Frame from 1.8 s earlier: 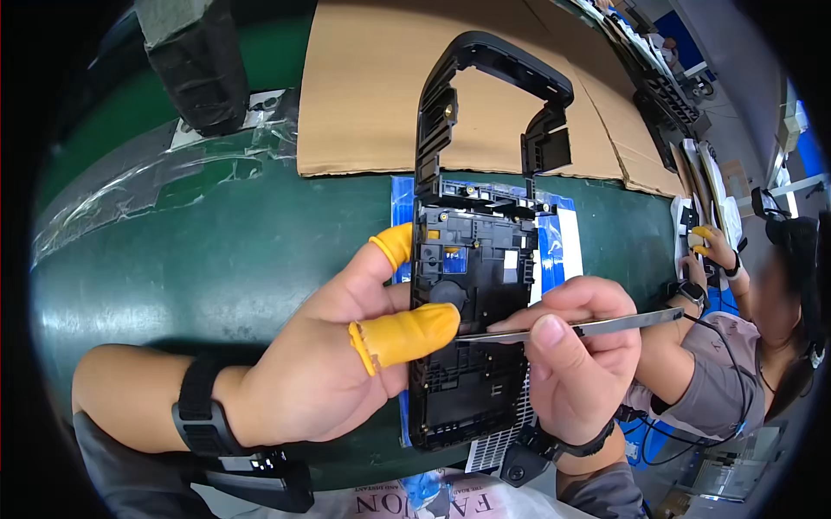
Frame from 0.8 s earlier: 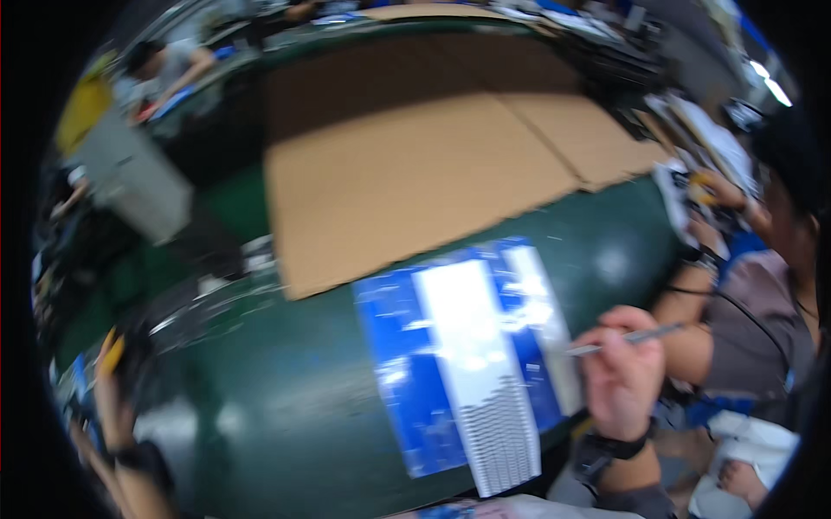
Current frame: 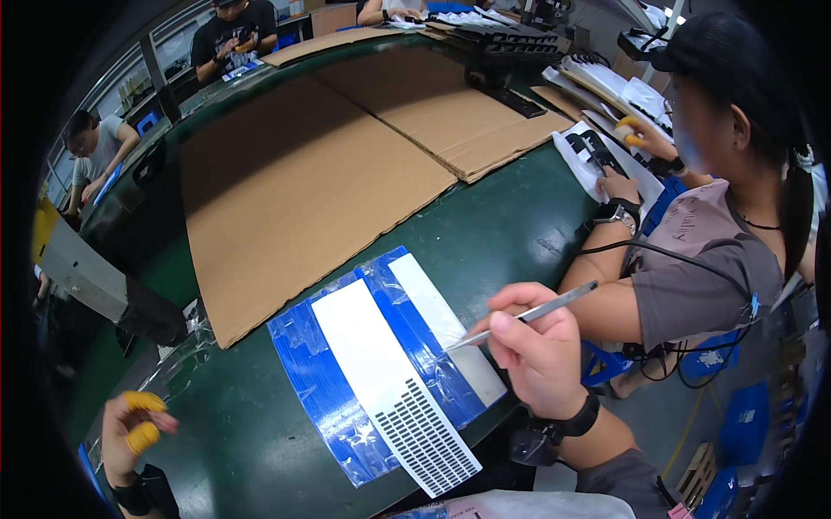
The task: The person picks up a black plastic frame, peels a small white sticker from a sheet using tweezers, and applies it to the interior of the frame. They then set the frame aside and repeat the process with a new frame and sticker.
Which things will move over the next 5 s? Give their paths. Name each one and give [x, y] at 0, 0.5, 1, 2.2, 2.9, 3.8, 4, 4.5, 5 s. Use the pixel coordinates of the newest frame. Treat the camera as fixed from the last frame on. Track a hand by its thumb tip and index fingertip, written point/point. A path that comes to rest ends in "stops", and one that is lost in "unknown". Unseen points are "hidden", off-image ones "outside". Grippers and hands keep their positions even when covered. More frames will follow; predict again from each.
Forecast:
black plastic frame: [509, 96] [509, 96] [509, 96] [491, 101] [252, 342] [288, 348] stops
metal tweezers: [523, 318] [400, 101] [514, 123] [473, 130] hidden [461, 335] [471, 336] [479, 344] [475, 333]
left hand: [158, 429]/[158, 407] [251, 462]/[286, 445] [270, 445]/[303, 426] [277, 429]/[305, 415] [257, 329]/[261, 301] [288, 385]/[288, 326] [284, 386]/[281, 326] unknown
right hand: [501, 315]/[497, 298] [427, 108]/[429, 112] [529, 124]/[528, 123] [494, 124]/[492, 125] [314, 460]/[338, 384] [447, 344]/[444, 338] [449, 345]/[455, 329] [451, 349]/[465, 325] [451, 342]/[457, 320]

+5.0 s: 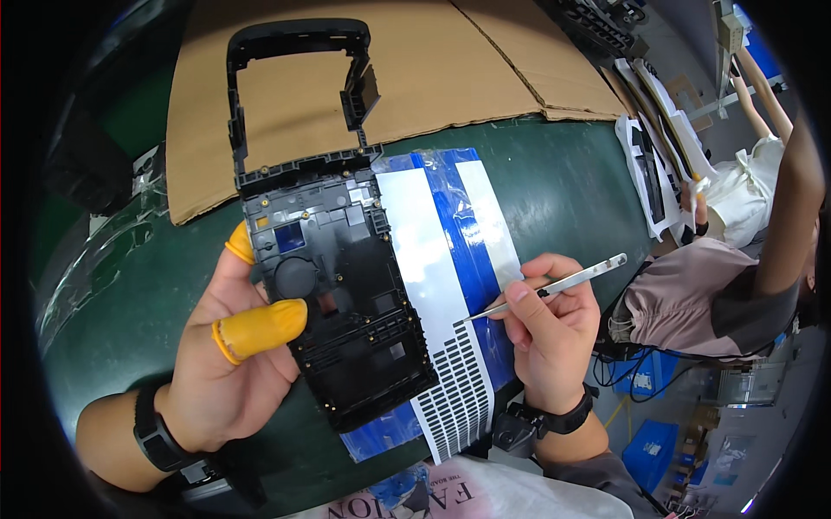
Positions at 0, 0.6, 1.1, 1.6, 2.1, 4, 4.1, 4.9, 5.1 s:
black plastic frame: [327, 237] [317, 243] [315, 244] [307, 240] [307, 240] [320, 225] stops
metal tweezers: [551, 288] [563, 321] [472, 327] [465, 321] [468, 324] [479, 361] [480, 360] [473, 353] [475, 347]
small black sticker: [458, 323] [452, 369] [344, 376] [336, 367] [336, 369] hidden hidden hidden hidden
left hand: [294, 306]/[296, 203] [303, 302]/[308, 204] [307, 319]/[308, 212] [307, 318]/[305, 211] [306, 321]/[303, 214] [317, 344]/[314, 210] [316, 344]/[313, 210] unknown
right hand: [520, 290]/[530, 266] [537, 306]/[545, 265] [434, 320]/[453, 275] [427, 314]/[445, 267] [425, 317]/[448, 270] [432, 366]/[455, 319] [435, 363]/[457, 318] [446, 355]/[464, 317] [440, 335]/[465, 305]

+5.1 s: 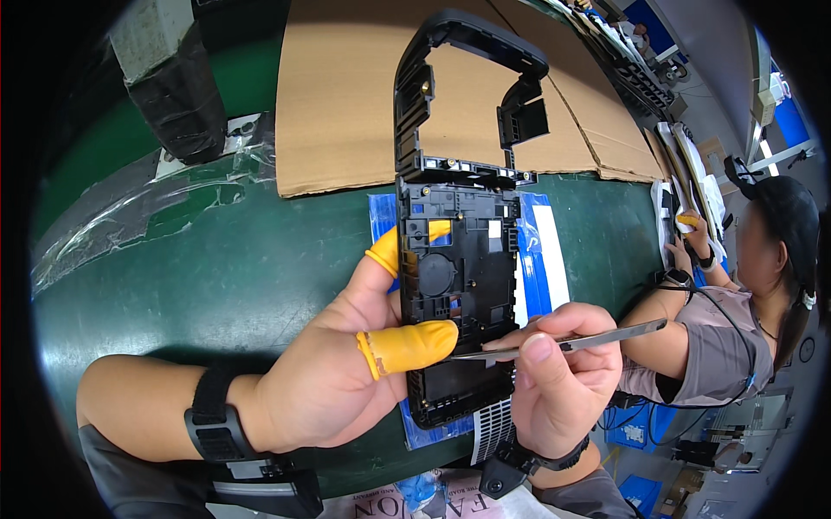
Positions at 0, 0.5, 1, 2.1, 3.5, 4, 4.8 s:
black plastic frame: [461, 236] [461, 236] [423, 194] [438, 240] [464, 242] [429, 279] [134, 99]
metal tweezers: [558, 345] [566, 350] [596, 329] [591, 344] [584, 307] [657, 336] [674, 350]
left hand: [451, 335]/[441, 224] [457, 367]/[443, 228] [447, 333]/[417, 184] [421, 279]/[430, 214] [431, 300]/[446, 225] [420, 350]/[427, 263] [77, 142]/[80, 131]
right hand: [538, 332]/[551, 315] [528, 351]/[545, 322] [586, 324]/[593, 308] [573, 349]/[589, 308] [576, 294]/[582, 270] [658, 325]/[662, 301] [676, 335]/[677, 319]

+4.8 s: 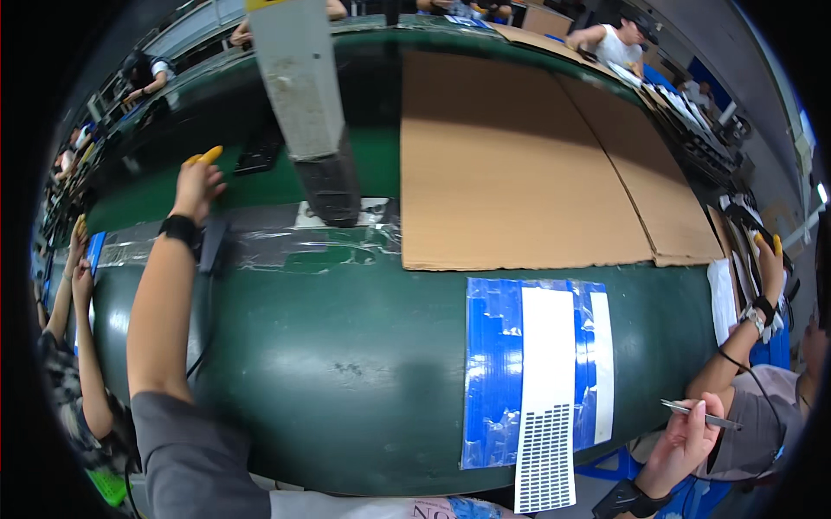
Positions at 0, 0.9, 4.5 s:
metal tweezers: [701, 415] [675, 257] hidden
left hand: [204, 162]/[205, 153] [438, 260]/[448, 236] [470, 294]/[485, 279]
right hand: [703, 401]/[707, 387] [658, 244]/[660, 243] unknown

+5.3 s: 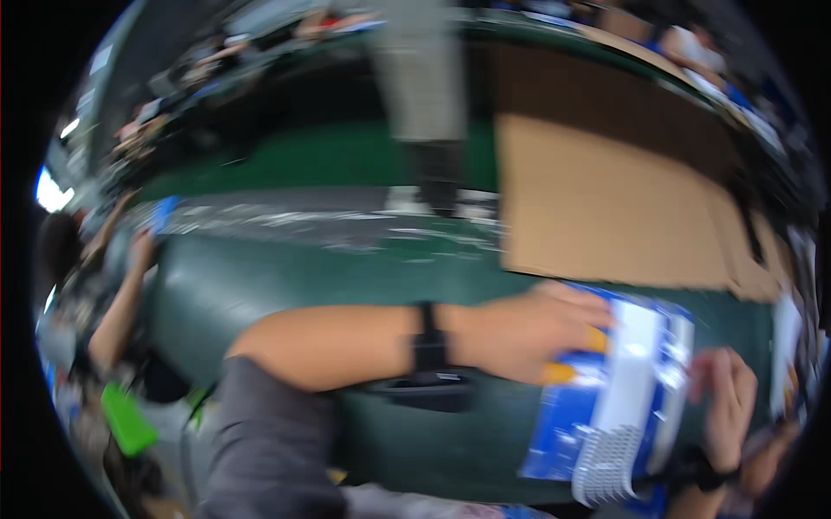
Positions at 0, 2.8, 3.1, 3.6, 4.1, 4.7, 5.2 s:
white sticker sheet with black pads: [623, 400] [648, 358] [631, 377] [656, 359] [641, 358] [633, 360] [621, 362]
left hand: [572, 384]/[605, 355] [573, 423]/[618, 374] [677, 328]/[682, 312] [658, 289]/[669, 274] [648, 287]/[654, 277] [632, 287]/[641, 274] [628, 291]/[634, 278]

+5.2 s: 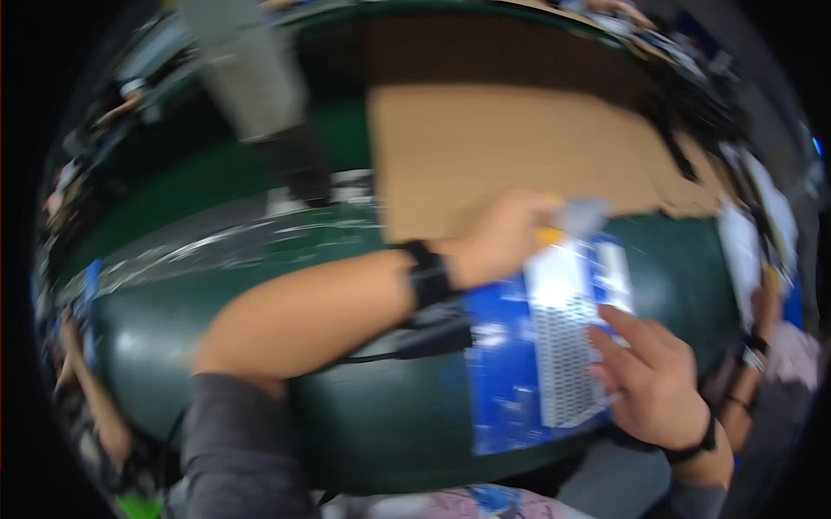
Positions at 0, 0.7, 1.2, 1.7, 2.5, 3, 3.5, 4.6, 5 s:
metal tweezers: hidden hidden hidden hidden hidden [656, 371] [636, 299] [707, 250] [744, 246]
white sticker sheet with black pads: [564, 318] [592, 315] [582, 319] [579, 316] [577, 307] [574, 304] [588, 284] [648, 318] [648, 318]
left hand: [557, 239]/[562, 223] [577, 230]/[581, 222] [566, 232]/[578, 221] [569, 227]/[579, 221] [564, 229]/[579, 218] [558, 231]/[568, 215] [565, 221]/[565, 185] [653, 122]/[635, 124] [661, 101]/[656, 116]
right hand: [598, 376]/[607, 342] [618, 321]/[597, 301] [612, 340]/[588, 317] [624, 373]/[576, 338] [636, 329]/[582, 363] [674, 310]/[617, 390] [651, 249]/[600, 310] [722, 210]/[701, 246] [743, 236]/[739, 237]

